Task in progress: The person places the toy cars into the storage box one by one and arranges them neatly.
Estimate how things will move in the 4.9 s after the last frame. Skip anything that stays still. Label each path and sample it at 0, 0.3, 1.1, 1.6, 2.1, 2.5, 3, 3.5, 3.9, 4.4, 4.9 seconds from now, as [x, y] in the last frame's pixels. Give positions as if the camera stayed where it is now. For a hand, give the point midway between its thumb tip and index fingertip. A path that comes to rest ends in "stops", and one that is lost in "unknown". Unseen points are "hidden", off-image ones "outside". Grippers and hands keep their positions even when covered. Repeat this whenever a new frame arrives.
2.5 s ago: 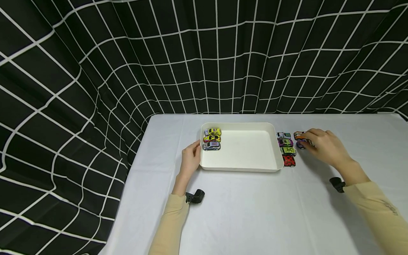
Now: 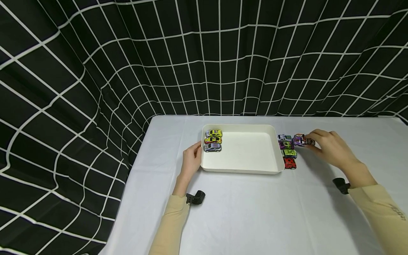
purple and white toy car: [304, 141] [293, 139] [260, 140] [246, 144] [233, 148] [226, 151] [219, 153] [215, 153] [212, 154] stops
right hand: [310, 143] [299, 141] [267, 141] [252, 145] [241, 150] [233, 153] [225, 156] [221, 156] [217, 156] stops

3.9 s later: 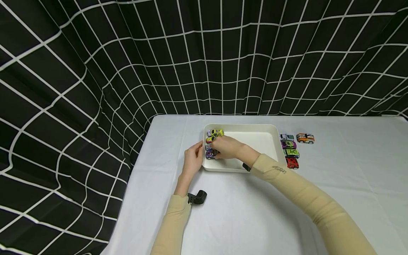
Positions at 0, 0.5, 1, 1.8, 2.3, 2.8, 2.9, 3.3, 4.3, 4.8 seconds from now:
right hand: [219, 156] [218, 156] [218, 155] [234, 145] [258, 144] [287, 141] [291, 140] [306, 138] [311, 138] [312, 138]

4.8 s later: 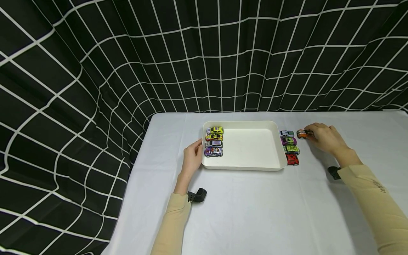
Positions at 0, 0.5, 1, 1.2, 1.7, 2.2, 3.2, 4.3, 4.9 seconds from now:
orange and white toy car: [305, 134] [307, 134] [305, 130] [300, 129] [282, 132] [263, 137] [232, 152] [216, 161] [213, 161]
right hand: [312, 134] [314, 134] [311, 131] [306, 130] [288, 132] [269, 137] [237, 151] [219, 161] [217, 161]

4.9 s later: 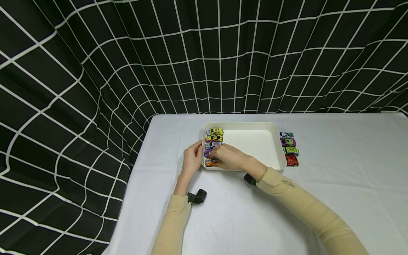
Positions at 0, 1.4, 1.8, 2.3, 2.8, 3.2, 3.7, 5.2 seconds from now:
right hand: [217, 163] [217, 161] [228, 158] [248, 155] [270, 155] [284, 154] [294, 156] [295, 161]

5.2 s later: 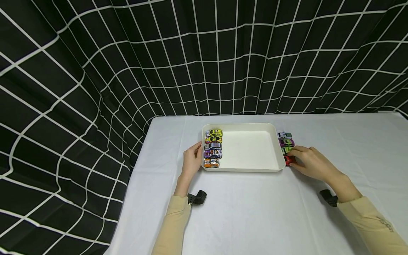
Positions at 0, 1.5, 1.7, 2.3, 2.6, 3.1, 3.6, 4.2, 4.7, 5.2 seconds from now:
red toy car: [291, 160] [282, 141] [276, 138] [263, 134] [257, 133] [246, 133] [239, 134] [235, 133] stops
right hand: [293, 161] [289, 142] [283, 139] [269, 135] [263, 134] [252, 135] [244, 136] [240, 134] stops

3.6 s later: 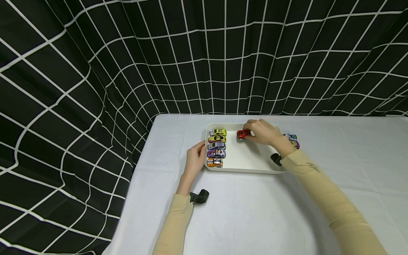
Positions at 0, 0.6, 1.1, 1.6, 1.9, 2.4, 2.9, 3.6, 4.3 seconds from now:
right hand: [249, 136] [244, 134] [243, 134] [243, 133] [243, 133] [243, 132] [252, 130] [279, 136] [296, 150]

